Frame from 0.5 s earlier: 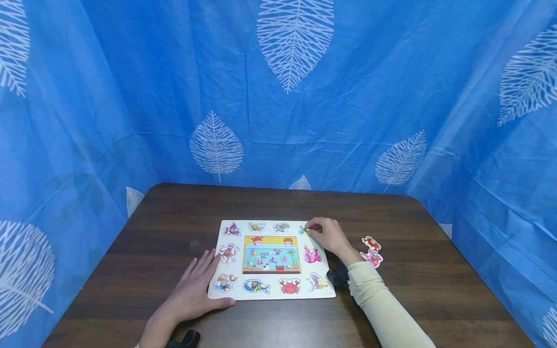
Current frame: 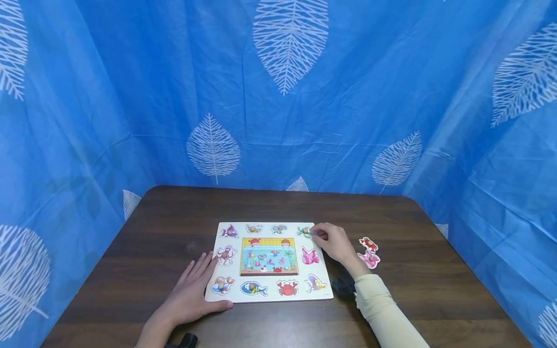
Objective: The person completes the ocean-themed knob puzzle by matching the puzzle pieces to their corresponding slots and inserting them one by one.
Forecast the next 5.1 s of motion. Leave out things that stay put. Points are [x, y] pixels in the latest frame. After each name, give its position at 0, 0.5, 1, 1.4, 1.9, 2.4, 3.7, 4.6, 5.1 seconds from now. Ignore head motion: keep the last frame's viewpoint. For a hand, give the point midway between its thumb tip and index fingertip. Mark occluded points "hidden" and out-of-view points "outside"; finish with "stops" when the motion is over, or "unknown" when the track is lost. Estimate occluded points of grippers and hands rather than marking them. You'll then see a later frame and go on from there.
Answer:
purple and yellow fish puzzle piece: [353, 261] [353, 261] [353, 261] [353, 261] [354, 261] [351, 264] [318, 282] stops
right hand: [314, 236] [330, 236] [347, 244] [355, 253] [355, 258] [353, 263] [323, 284] [321, 284] [337, 267]

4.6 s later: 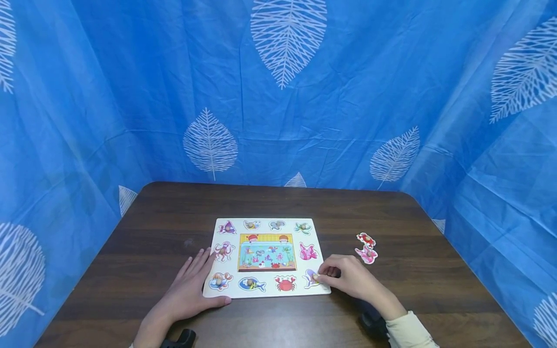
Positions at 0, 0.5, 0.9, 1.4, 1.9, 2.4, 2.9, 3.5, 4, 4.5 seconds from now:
red crab puzzle piece: [366, 240] [366, 240] [366, 240] [366, 240] [369, 239] [369, 239] [362, 243] [344, 251] [325, 261] [298, 276]
right hand: [320, 280] [335, 263] [352, 247] [366, 241] [373, 240] [373, 241] [367, 243] [348, 252] [326, 264] [302, 278]

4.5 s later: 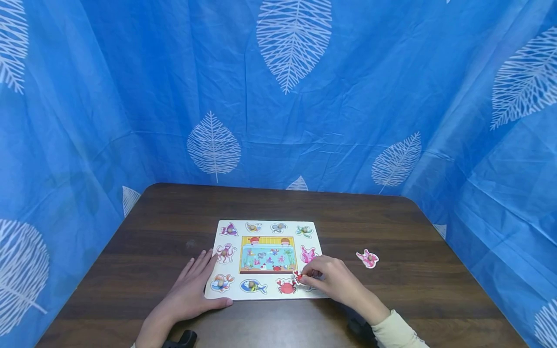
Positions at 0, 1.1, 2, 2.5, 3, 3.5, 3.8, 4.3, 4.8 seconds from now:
red crab puzzle piece: [299, 278] [287, 286] stops
pink sea creature puzzle piece: [367, 258] [367, 258] [367, 258] [367, 259] [365, 258] [348, 254] [332, 253] [311, 254] [310, 255]
right hand: [303, 281] [287, 288] [348, 252] [366, 257] [369, 261] [350, 257] [334, 257] [315, 258] [308, 259]

